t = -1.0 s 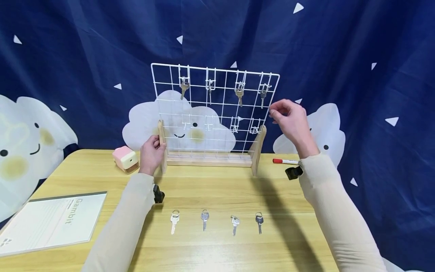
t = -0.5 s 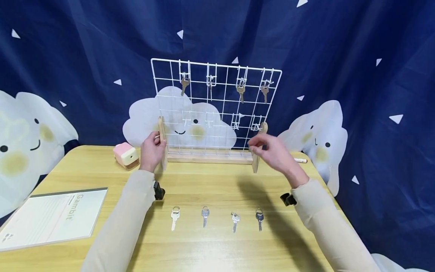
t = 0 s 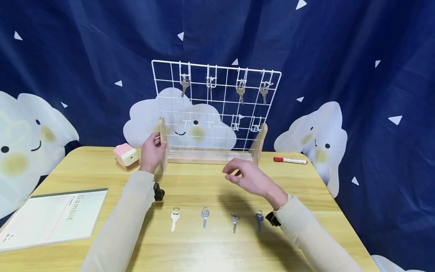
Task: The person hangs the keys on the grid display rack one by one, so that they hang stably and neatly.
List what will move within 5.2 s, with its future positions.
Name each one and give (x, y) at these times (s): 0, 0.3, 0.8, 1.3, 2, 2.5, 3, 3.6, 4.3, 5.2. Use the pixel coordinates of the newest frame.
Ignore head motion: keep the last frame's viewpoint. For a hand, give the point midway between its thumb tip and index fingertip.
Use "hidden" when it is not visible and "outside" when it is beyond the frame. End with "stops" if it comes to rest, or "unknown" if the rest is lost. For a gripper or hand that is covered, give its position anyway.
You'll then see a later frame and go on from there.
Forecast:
bright silver key on a ring: (175, 218) (175, 218) (175, 218) (175, 218) (174, 220) (178, 222) (182, 211) (187, 190) (189, 155) (187, 136)
right hand: (223, 176) (206, 186) (182, 199) (172, 209) (175, 213) (177, 214) (179, 202) (185, 182) (187, 148) (185, 128)

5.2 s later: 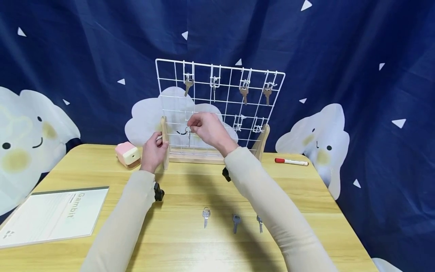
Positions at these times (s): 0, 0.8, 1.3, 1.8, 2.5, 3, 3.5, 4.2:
right hand: (188, 127) (189, 125) (194, 125) (208, 138) (212, 168) (210, 189) (204, 208) (203, 213)

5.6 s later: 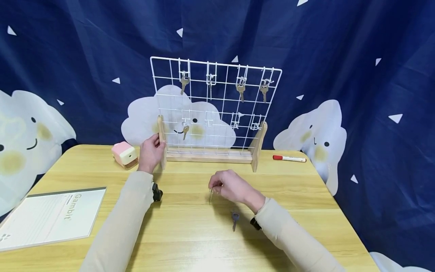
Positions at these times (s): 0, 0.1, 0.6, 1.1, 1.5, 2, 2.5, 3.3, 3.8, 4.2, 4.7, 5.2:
grey metal key on a ring: (211, 195) (211, 195) (212, 176) (210, 162) (210, 155) (211, 146) (209, 136) (209, 132) stops
right hand: (211, 190) (212, 188) (211, 172) (211, 155) (211, 146) (210, 139) (209, 128) (210, 124) (216, 132) (225, 158) (231, 189) (231, 208)

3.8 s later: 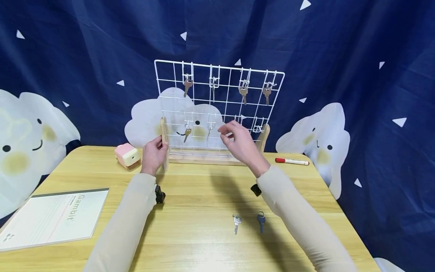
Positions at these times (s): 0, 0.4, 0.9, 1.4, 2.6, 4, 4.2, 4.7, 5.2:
silver key with a small ring: (237, 223) (237, 223) (237, 223) (237, 223) (239, 220) (243, 182) (243, 177) (243, 164) (241, 149)
right hand: (219, 134) (227, 160) (233, 191) (233, 210) (237, 211) (244, 178) (244, 171) (244, 158) (242, 142)

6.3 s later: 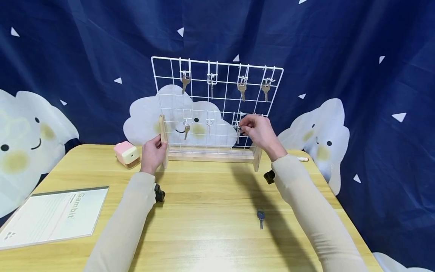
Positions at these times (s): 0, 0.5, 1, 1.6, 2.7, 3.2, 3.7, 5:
dark metal key on a ring: (261, 218) (261, 218) (261, 218) (261, 218) (261, 218) (262, 218) (265, 221) (258, 188)
right hand: (239, 126) (240, 127) (244, 140) (250, 169) (258, 210) (259, 213) (261, 211) (258, 182)

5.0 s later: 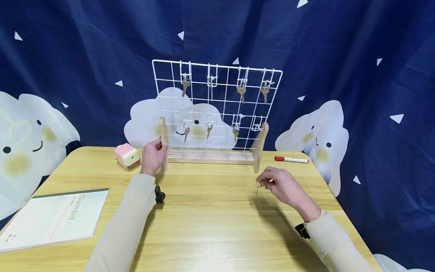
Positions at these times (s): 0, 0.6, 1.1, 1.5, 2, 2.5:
dark metal key on a ring: (258, 189) (258, 174) (260, 162) (263, 151) (262, 144) (261, 137)
right hand: (258, 183) (259, 165) (262, 152) (263, 144) (264, 136) (264, 130)

